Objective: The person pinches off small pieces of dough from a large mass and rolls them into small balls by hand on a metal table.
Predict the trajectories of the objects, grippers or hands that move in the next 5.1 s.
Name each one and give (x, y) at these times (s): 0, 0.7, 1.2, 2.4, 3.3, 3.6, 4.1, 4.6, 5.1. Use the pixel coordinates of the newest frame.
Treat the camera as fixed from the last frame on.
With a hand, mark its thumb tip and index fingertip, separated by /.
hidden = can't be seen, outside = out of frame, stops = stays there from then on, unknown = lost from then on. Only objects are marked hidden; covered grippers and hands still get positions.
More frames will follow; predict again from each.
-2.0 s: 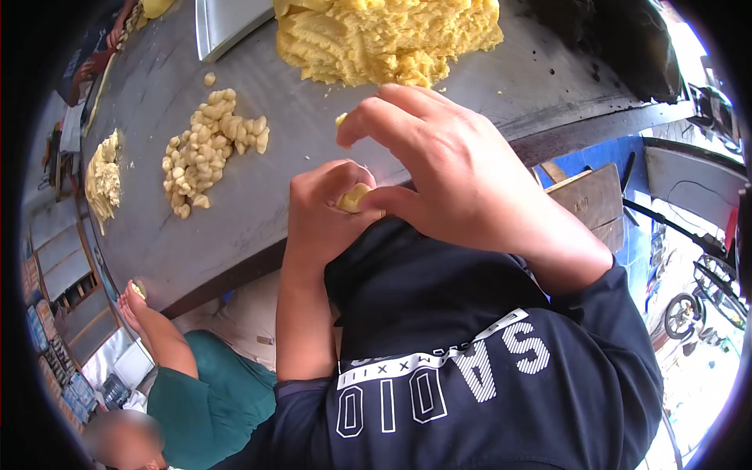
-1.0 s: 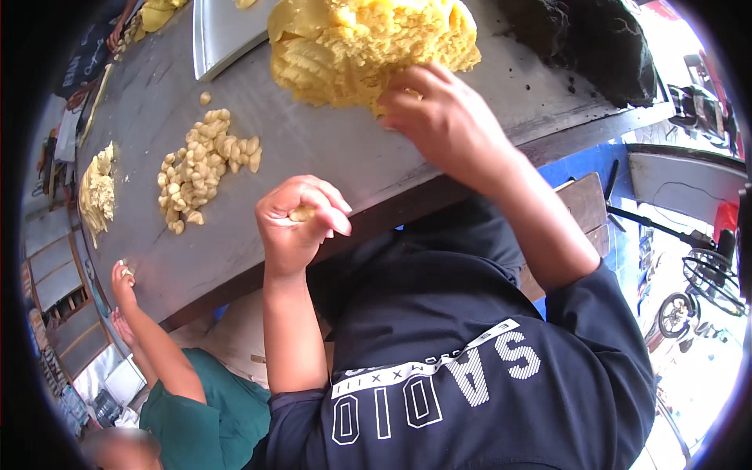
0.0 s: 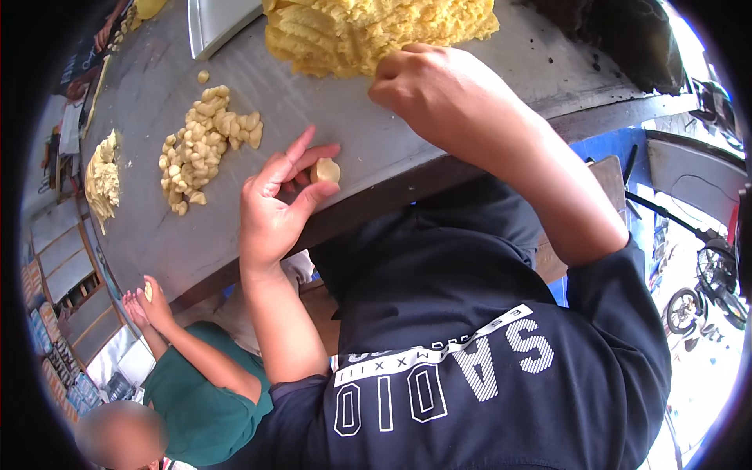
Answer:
small lump of yellow filling: hidden (419, 94) (385, 99) (409, 95) (426, 93) stops
left hand: (335, 182)/(318, 130) (312, 190)/(310, 171) (319, 142)/(313, 135) (234, 174)/(224, 162) (262, 159)/(260, 138) (269, 156)/(267, 135) (274, 156)/(279, 142) (277, 163)/(274, 141) (285, 162)/(287, 156)
right hand: (406, 105)/(406, 102) (436, 105)/(428, 88) (416, 110)/(403, 106) (416, 115)/(414, 92) (300, 153)/(289, 128) (295, 149)/(286, 130) (295, 158)/(276, 133) (291, 140)/(272, 129) (295, 164)/(279, 141)

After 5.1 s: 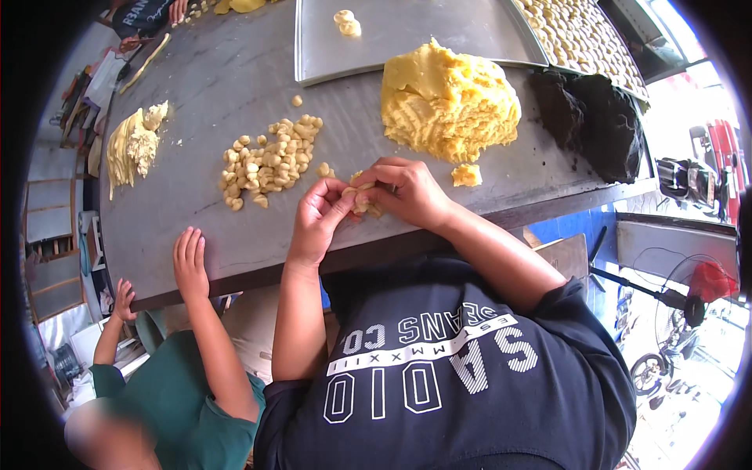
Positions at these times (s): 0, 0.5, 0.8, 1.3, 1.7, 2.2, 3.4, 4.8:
left hand: (351, 196)/(352, 192) (344, 193)/(341, 178) (339, 189)/(338, 177) (346, 189)/(348, 185) (346, 193)/(347, 190) (365, 212)/(360, 200) (352, 197)/(351, 196) (345, 199)/(346, 193)
right hand: (362, 200)/(354, 179) (363, 181)/(357, 157) (362, 191)/(357, 176) (359, 203)/(349, 176) (366, 189)/(360, 171) (379, 181)/(370, 164) (378, 188)/(361, 172) (362, 212)/(356, 191)

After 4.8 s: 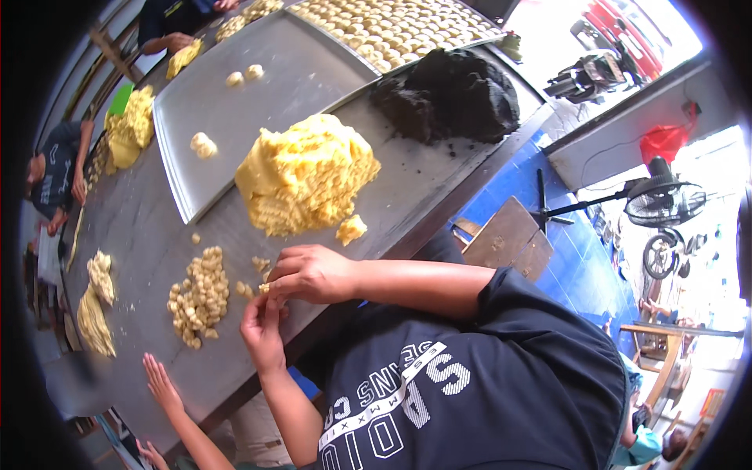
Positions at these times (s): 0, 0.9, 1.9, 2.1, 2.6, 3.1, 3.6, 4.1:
small lump of yellow filling: (350, 229) (350, 229) (350, 229) (350, 229) (350, 229) (350, 229) (318, 275) (340, 237)
left hand: (270, 300)/(271, 294) (278, 307)/(277, 302) (266, 304)/(263, 298) (274, 297)/(267, 287) (279, 297)/(285, 288) (282, 303)/(284, 292) (281, 302)/(276, 293) (300, 322)/(286, 306)
right hand: (285, 306)/(271, 293) (274, 278)/(265, 265) (290, 297)/(275, 294) (290, 284)/(281, 278) (295, 301)/(280, 294) (278, 260)/(263, 253) (339, 279)/(330, 280) (353, 246)/(346, 240)

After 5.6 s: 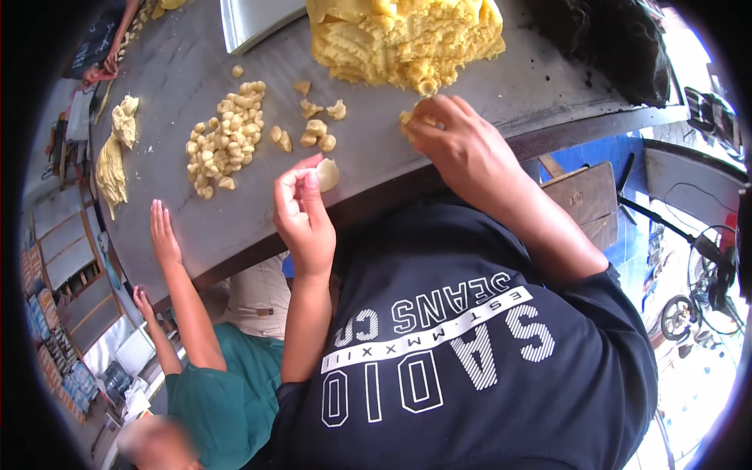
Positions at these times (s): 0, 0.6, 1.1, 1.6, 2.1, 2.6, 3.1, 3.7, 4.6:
pale dough piece: (325, 175) (342, 164) (357, 184) (340, 157) (342, 164) (363, 182) (297, 169) (344, 158) hidden
small lump of yellow filling: (408, 123) (351, 166) hidden hidden hidden hidden hidden hidden hidden
left hand: (314, 175)/(309, 165) (368, 159)/(352, 148) (398, 188)/(367, 162) (355, 165)/(356, 145) (371, 165)/(360, 158) (407, 207)/(371, 176) (339, 160)/(321, 168) (358, 167)/(356, 149) (359, 170)/(341, 132)
right hand: (418, 150)/(407, 131) (373, 181)/(361, 168) (359, 170)/(338, 146) (434, 111)/(431, 105) (418, 146)/(415, 141) (369, 173)/(362, 138) (429, 105)/(420, 95) (427, 109)/(421, 109) (425, 115)/(413, 104)

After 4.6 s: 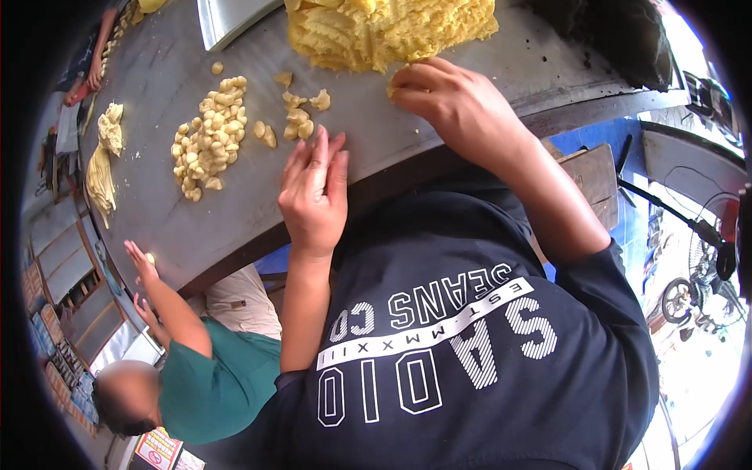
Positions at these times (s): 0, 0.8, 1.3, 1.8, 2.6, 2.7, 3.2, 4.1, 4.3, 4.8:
pale dough piece: hidden hidden hidden (322, 157) (330, 157) (331, 157) (336, 157) (342, 159) (353, 181) (331, 161)
small lump of yellow filling: (394, 92) (410, 90) (411, 98) (415, 80) (418, 80) (415, 85) (403, 108) (344, 157) hidden hidden
left hand: (348, 160)/(327, 122) (332, 127)/(323, 133) (311, 125)/(287, 127) (335, 170)/(321, 146) (388, 96)/(377, 100) (382, 91)/(373, 96) (323, 158)/(317, 155) (380, 159)/(351, 137) (404, 205)/(367, 161) (307, 136)/(341, 149)
right hand: (415, 100)/(402, 89) (422, 104)/(398, 83) (432, 120)/(417, 114) (427, 99)/(422, 85) (423, 94)/(426, 85) (407, 95)/(413, 90) (422, 127)/(410, 113) (372, 177)/(359, 167) (359, 166)/(335, 133) (428, 103)/(411, 95)

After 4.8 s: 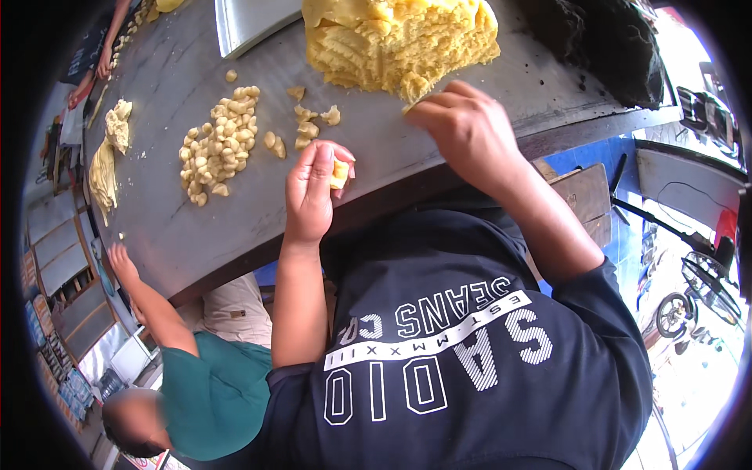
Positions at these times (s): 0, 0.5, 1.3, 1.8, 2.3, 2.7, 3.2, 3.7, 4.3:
pale dough piece: (338, 174) (341, 178) (361, 194) (323, 173) (333, 177) (340, 179) (348, 182) stops
small lump of yellow filling: hidden hidden hidden hidden hidden hidden (394, 119) (376, 108) (425, 106)
left hand: (318, 149)/(348, 163) (339, 151)/(352, 166) (394, 197)/(367, 178) (363, 168)/(343, 180) (353, 163)/(347, 158) (354, 157)/(352, 114) (347, 179)/(340, 146) (342, 184)/(337, 175) (345, 160)/(333, 159)
right hand: (432, 123)/(417, 115) (428, 119)/(422, 112) (360, 180)/(357, 153) (427, 112)/(409, 101) (407, 117)/(407, 110) (397, 101)/(396, 98) (414, 134)/(406, 127) (396, 122)/(389, 118) (434, 125)/(428, 116)

